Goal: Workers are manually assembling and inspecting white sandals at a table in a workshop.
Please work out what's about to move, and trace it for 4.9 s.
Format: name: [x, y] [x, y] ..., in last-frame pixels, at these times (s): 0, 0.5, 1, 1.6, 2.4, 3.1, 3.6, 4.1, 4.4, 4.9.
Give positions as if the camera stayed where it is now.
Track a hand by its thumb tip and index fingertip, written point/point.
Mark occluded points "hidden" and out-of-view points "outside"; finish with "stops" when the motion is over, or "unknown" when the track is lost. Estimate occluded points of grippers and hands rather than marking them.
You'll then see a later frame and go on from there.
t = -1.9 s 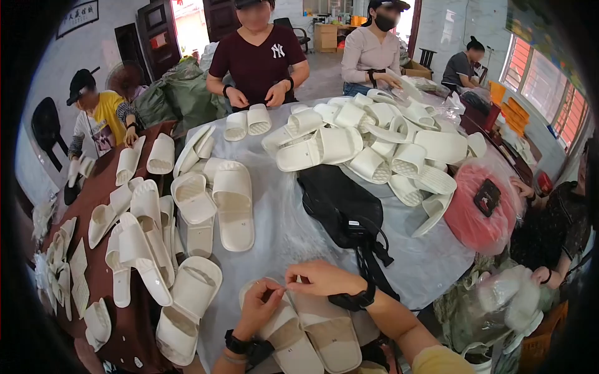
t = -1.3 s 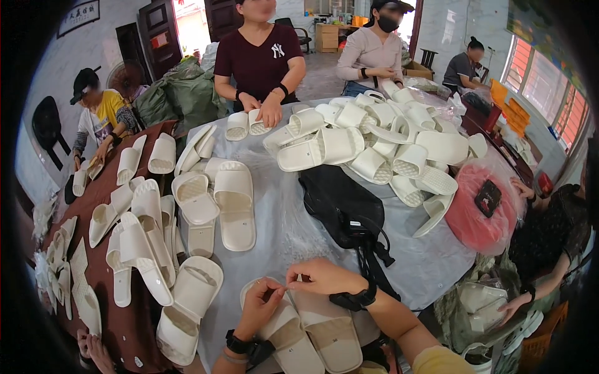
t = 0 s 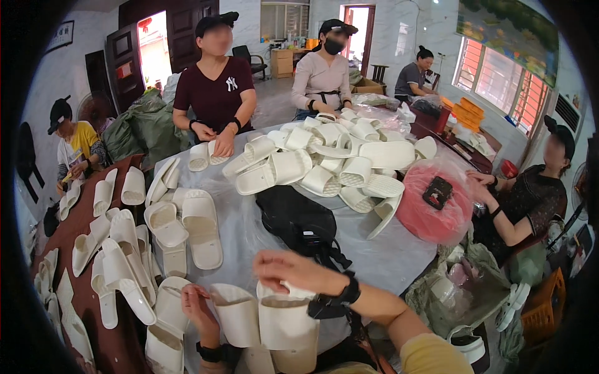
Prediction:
tied pair of white sandals: [267, 325] [375, 95] hidden hidden hidden hidden hidden hidden hidden hidden
white slide sandal: [168, 318] [168, 318] [168, 318] [179, 314] [241, 345] [265, 352] [282, 361] [261, 314] [269, 315] [269, 315]
white slide sandal: [165, 344] [165, 344] [165, 344] [176, 334] [250, 291] [267, 309] [256, 324] [220, 327] [221, 323] [227, 322]
left hand: [194, 289]/[199, 292] [210, 283]/[216, 286] [231, 312]/[218, 301] [187, 358]/[154, 337] [257, 369]/[221, 352] [280, 359]/[255, 332] [269, 348]/[265, 335] [243, 321]/[227, 311] [249, 357]/[229, 340] [270, 359]/[246, 346]
right hand: [259, 270]/[260, 278] [459, 92]/[458, 90] [262, 333]/[248, 322] [250, 331]/[244, 320] [298, 296]/[302, 295] [325, 309]/[325, 295] [338, 319]/[335, 309] [340, 295]/[342, 288] [349, 326]/[352, 317] outside/[370, 372]

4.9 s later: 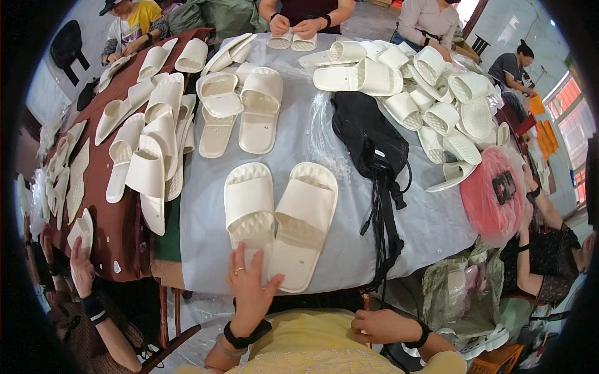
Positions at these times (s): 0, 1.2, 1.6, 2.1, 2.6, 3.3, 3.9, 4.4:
white slide sandal: [303, 224] [303, 224] [303, 224] [303, 224] [303, 224] [303, 224] [312, 236] [303, 242]
white slide sandal: [249, 220] [248, 230] [248, 230] [251, 225] [249, 228] [260, 248] stops
thin clear plastic fastener: hidden hidden hidden [259, 164] [251, 157] [290, 169] hidden hidden
left hand: [276, 277]/[258, 254] [223, 260]/[238, 255] [259, 252]/[272, 248] [262, 220]/[271, 215] [269, 233]/[281, 230] [287, 169]/[291, 166] [294, 210]/[298, 207] [287, 228]/[291, 230]
right hand: [360, 335]/[362, 331] [376, 325]/[377, 322] [391, 208]/[391, 216] [253, 172]/[267, 166] [248, 164]/[255, 164] [316, 233]/[302, 233] [301, 243]/[295, 237] [292, 242]/[290, 240]

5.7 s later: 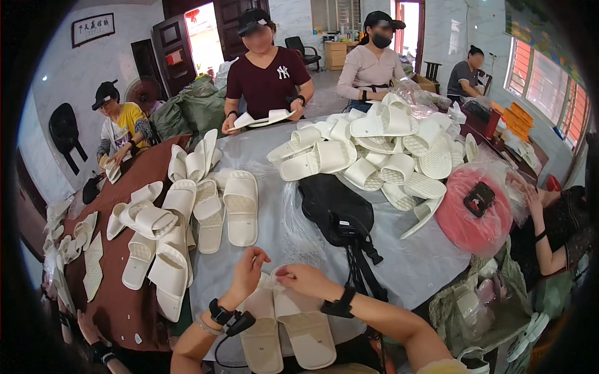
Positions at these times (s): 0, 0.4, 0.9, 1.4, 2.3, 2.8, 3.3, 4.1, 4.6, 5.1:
thin clear plastic fastener: [271, 269] [266, 254] [275, 263] [278, 263] [256, 257] [254, 258] [253, 260] [261, 260] stops
left hand: [267, 264]/[267, 258] [263, 263]/[261, 251] [275, 286]/[283, 265] [273, 265]/[278, 266] [248, 260]/[250, 260] [250, 264]/[254, 262] [249, 264]/[252, 266] [255, 263]/[260, 262] stops
right hand: [280, 281]/[282, 278] [272, 249]/[267, 254] [280, 257]/[278, 257] [285, 259]/[285, 260] [263, 252]/[261, 249] [259, 255]/[260, 252] [259, 258]/[259, 257] [269, 259]/[268, 256] stops

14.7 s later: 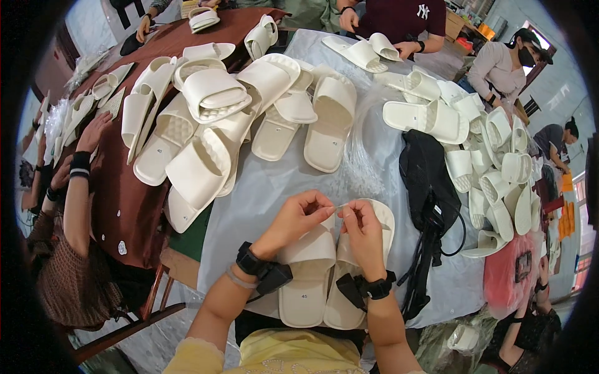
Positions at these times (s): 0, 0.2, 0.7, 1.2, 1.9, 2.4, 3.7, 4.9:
thin clear plastic fastener: [338, 208] [339, 208] [338, 208] [339, 207] [330, 211] [328, 207] [324, 204] [324, 203]
left hand: [332, 211]/[331, 211] [331, 211]/[331, 210] [331, 210]/[331, 210] [332, 210]/[331, 210] [325, 211]/[323, 212] [321, 207]/[319, 209] [317, 204]/[314, 206] [315, 203]/[312, 206]
right hand: [347, 210]/[345, 210] [345, 211]/[343, 211] [346, 211]/[344, 210] [347, 211]/[344, 209] [339, 213]/[338, 208] [336, 211]/[335, 208] [331, 210]/[331, 206] [330, 210]/[332, 205]

